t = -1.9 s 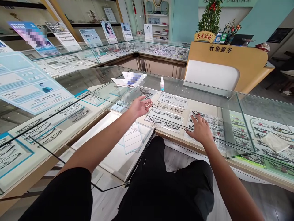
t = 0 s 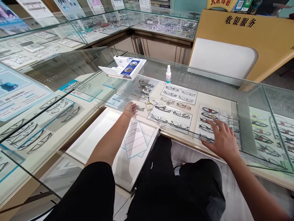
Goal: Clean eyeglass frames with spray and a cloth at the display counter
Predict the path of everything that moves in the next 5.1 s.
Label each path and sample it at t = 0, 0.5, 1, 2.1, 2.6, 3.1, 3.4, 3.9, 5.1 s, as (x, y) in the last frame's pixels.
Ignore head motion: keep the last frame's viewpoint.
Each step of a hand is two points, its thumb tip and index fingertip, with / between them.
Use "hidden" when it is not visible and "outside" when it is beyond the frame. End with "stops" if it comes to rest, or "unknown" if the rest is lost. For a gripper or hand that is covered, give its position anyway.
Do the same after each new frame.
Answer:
thin dark-rimmed eyeglasses: (139, 108) (120, 126) (142, 107) (160, 98) stops
small white spray bottle: (168, 75) (168, 75) (168, 75) (168, 75) (168, 72) (133, 81) (109, 87) (114, 92) (119, 83)
left hand: (134, 101)/(136, 104) (115, 119)/(115, 119) (128, 102)/(135, 97) (169, 79)/(166, 79) (177, 80)/(172, 70) (140, 73)/(133, 65) (132, 85)/(125, 78) (132, 89)/(125, 81) (141, 105)/(136, 107)

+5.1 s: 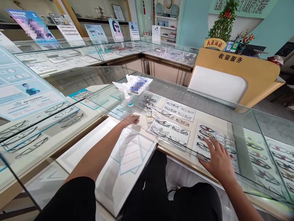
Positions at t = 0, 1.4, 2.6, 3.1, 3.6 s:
brown-rimmed eyeglasses: (145, 106) (143, 104) (164, 104) (165, 106) (164, 109)
left hand: (143, 118)/(138, 119) (141, 104)/(142, 106) (165, 105)/(166, 104) (164, 107)/(164, 106) (167, 110)/(172, 106)

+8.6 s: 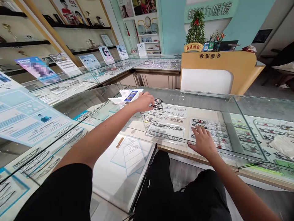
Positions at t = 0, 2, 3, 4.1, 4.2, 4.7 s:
black round eyeglasses: (158, 104) (160, 102) stops
left hand: (152, 108)/(152, 108) (161, 105)/(159, 105) (160, 103)/(163, 99) (153, 151)/(153, 154) (151, 150)/(151, 152) (147, 147)/(149, 144)

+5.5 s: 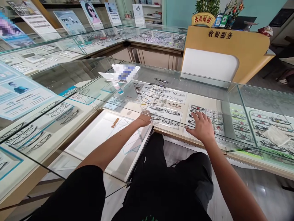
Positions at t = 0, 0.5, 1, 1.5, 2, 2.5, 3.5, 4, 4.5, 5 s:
black rectangular eyeglasses: (155, 117) (153, 118) (157, 116) (163, 113) (174, 106) (173, 111) (170, 110) stops
dark slim eyeglasses: hidden hidden hidden hidden hidden hidden hidden (152, 109) (153, 109) (141, 129)

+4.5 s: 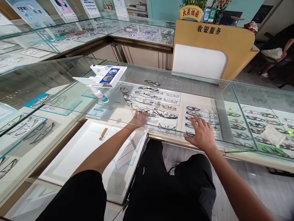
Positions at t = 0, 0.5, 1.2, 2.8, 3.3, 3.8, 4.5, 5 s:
dark slim eyeglasses: (146, 115) (134, 143) (170, 103) (167, 107) stops
thin metal eyeglasses: hidden hidden hidden (150, 109) (143, 117) (135, 128) (148, 127) (176, 101)
left hand: (146, 121)/(149, 117) (131, 149)/(133, 146) (170, 113)/(170, 105) (152, 113)/(153, 109) unknown

